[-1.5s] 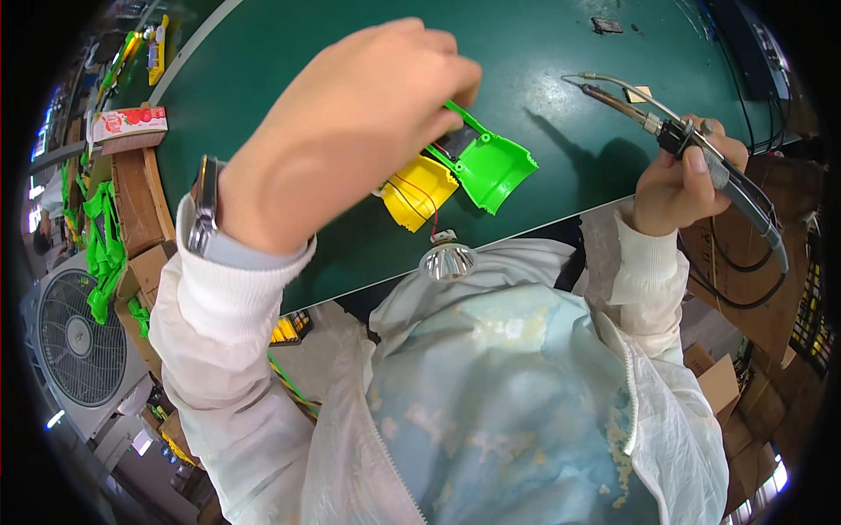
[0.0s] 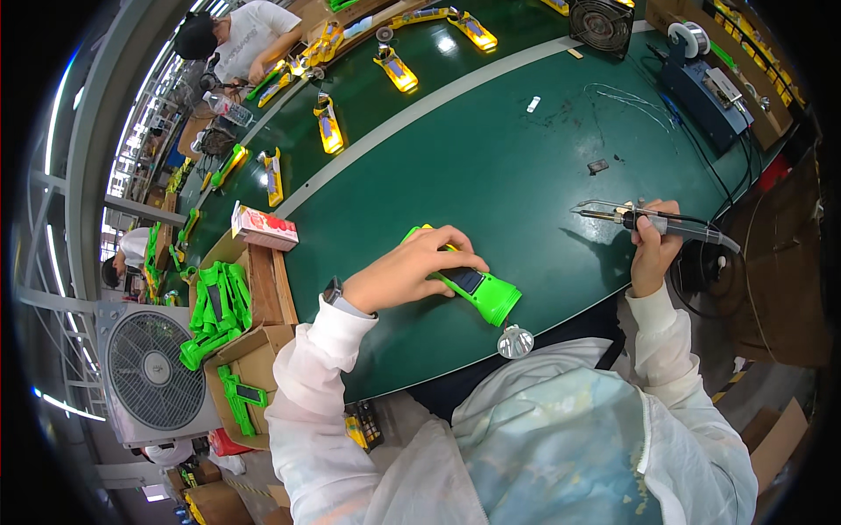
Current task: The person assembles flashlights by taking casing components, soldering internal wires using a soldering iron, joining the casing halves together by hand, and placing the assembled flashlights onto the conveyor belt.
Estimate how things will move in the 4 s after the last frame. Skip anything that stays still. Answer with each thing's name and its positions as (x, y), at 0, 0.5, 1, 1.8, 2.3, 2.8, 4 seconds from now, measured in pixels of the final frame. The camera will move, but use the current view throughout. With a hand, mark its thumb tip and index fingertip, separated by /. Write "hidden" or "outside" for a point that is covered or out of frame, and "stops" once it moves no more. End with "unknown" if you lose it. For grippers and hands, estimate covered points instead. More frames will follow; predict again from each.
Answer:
soldering iron: (653, 222) (648, 224) (649, 226) (648, 229) (649, 220) (655, 251) (612, 243)
green flashlight casing half: (468, 281) (468, 286) (465, 292) (465, 293) (458, 285) (456, 308) (249, 215)
yellow flashlight casing half with reflector: hidden (475, 318) (468, 321) (469, 327) (475, 315) (471, 324) (255, 217)
left hand: (451, 295)/(482, 268) (446, 301)/(482, 275) (442, 295)/(481, 280) (446, 299)/(484, 284) (447, 301)/(478, 280) (433, 336)/(447, 298) (256, 224)/(234, 204)
right hand: (642, 215)/(649, 220) (636, 220)/(644, 220) (634, 222)/(644, 222) (635, 223)/(644, 222) (632, 217)/(643, 215) (637, 245)/(646, 241) (624, 259)/(633, 251)

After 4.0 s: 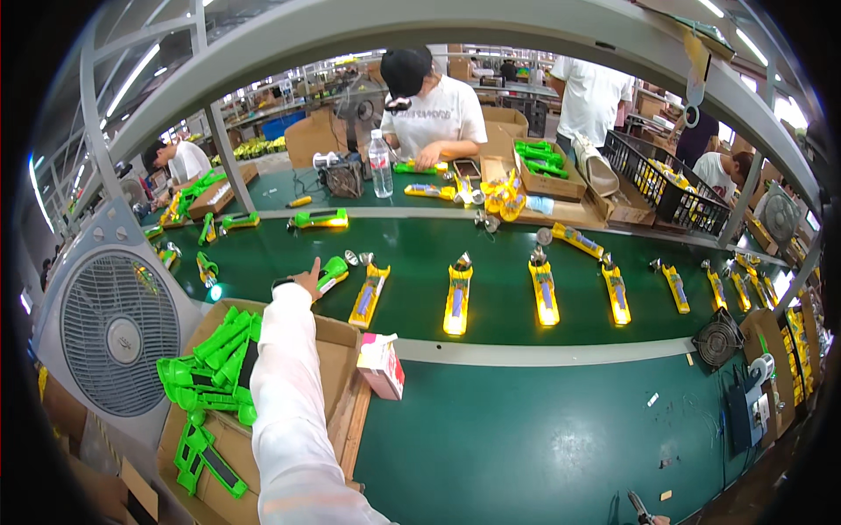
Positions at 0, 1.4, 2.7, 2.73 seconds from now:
yellow flashlight casing half with reflector: (368, 295) (327, 524) (497, 524) (495, 524)
left hand: (320, 294)/(315, 256) (269, 515)/(240, 409) outside/(517, 507) outside/(522, 509)

